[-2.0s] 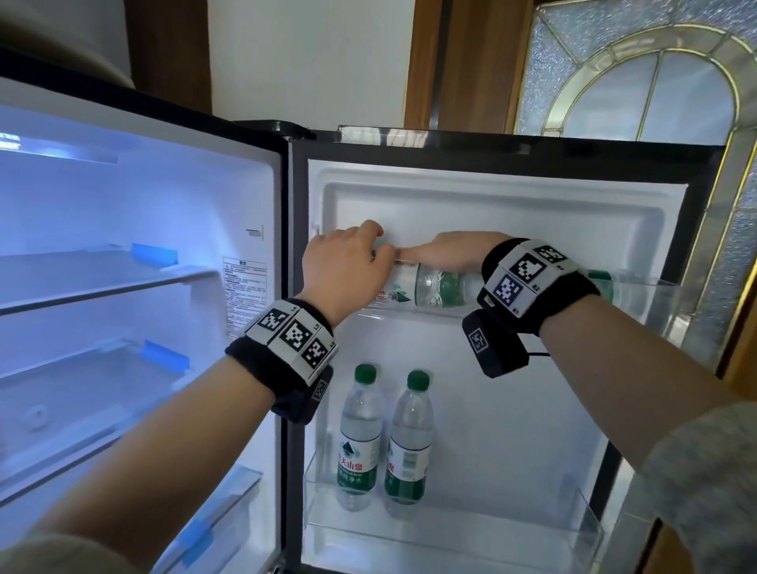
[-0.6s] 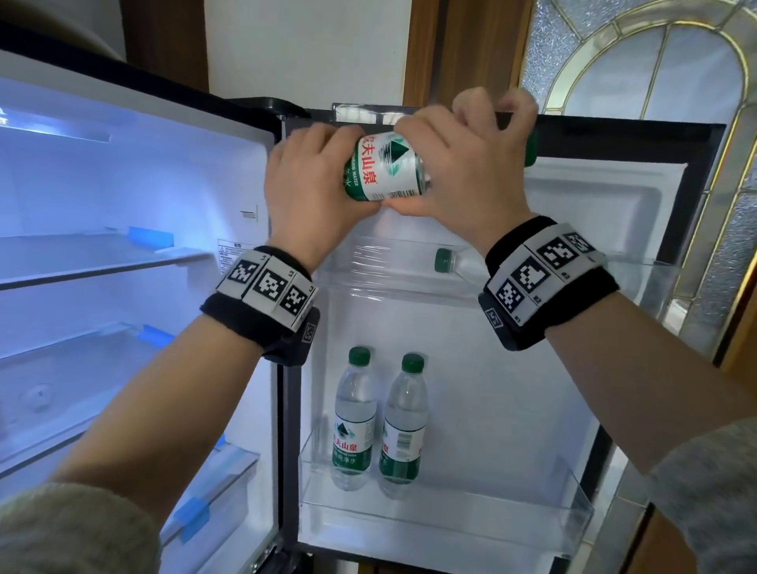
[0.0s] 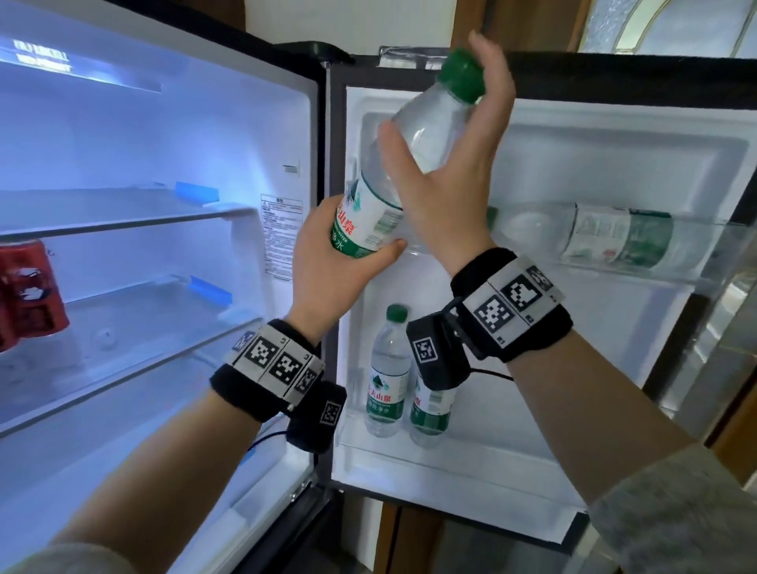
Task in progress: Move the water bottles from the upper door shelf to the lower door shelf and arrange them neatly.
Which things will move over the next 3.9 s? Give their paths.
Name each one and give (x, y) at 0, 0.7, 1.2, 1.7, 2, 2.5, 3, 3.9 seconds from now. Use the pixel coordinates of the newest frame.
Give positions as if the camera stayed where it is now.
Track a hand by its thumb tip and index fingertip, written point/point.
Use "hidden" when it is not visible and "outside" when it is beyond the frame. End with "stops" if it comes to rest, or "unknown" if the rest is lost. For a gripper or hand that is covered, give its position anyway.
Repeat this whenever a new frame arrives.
green-capped water bottle: (388, 189) (489, 354) (493, 382) (484, 384) (485, 386) stops
left hand: (402, 242)/(368, 214) (508, 404)/(489, 357) (464, 381)/(476, 355) (443, 359)/(463, 354) (442, 349)/(460, 346) (439, 341)/(453, 335) (435, 335)/(449, 329) (426, 294)/(441, 284)
right hand: (391, 128)/(460, 62) (464, 320)/(497, 277) (479, 347)/(506, 317) (469, 340)/(489, 323) (480, 329)/(489, 320) (468, 333)/(477, 323) (478, 336)/(477, 317) (483, 303)/(469, 293)

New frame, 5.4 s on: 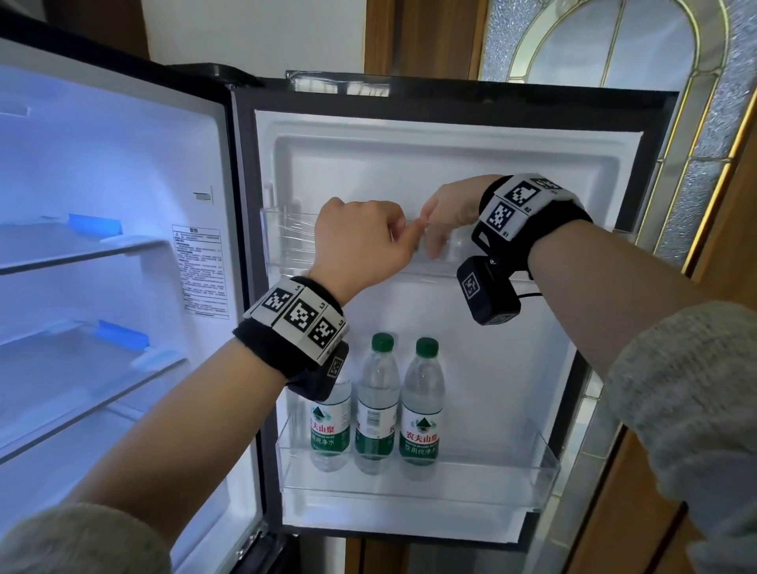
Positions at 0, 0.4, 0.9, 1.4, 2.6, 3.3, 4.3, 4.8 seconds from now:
green-capped water bottle: (503, 246) (497, 234) (508, 153) (495, 111) (462, 386) (479, 403) (470, 408) (465, 447)
left hand: (420, 215)/(395, 239) (418, 214)/(391, 241) (421, 216)/(394, 241) (447, 202)/(385, 141) (486, 441)/(468, 397) (478, 428)/(468, 384) (447, 463)/(453, 431) (453, 469)/(442, 478)
right hand: (429, 257)/(426, 246) (421, 231)/(430, 217) (516, 56)/(529, 65) (577, 22)/(561, 61) (427, 335)/(441, 330) (467, 353)/(475, 351) (454, 358)/(473, 350) (479, 372)/(502, 364)

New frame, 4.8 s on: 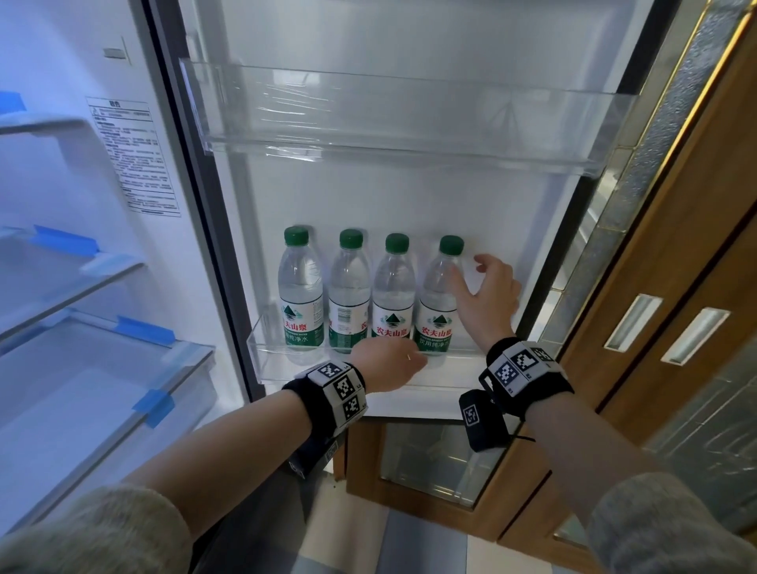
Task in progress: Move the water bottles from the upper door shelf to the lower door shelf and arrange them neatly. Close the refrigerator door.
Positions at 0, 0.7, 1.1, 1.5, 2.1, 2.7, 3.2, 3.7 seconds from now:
refrigerator door: (405, 207) (405, 207) (445, 289) (497, 366) outside outside outside outside
left hand: (422, 355)/(412, 363) (407, 371)/(394, 399) (466, 439)/(445, 461) (363, 546)/(355, 551) outside unknown
right hand: (451, 264)/(474, 256) (472, 287)/(490, 272) (499, 384)/(505, 348) (513, 559)/(472, 532) outside outside outside outside

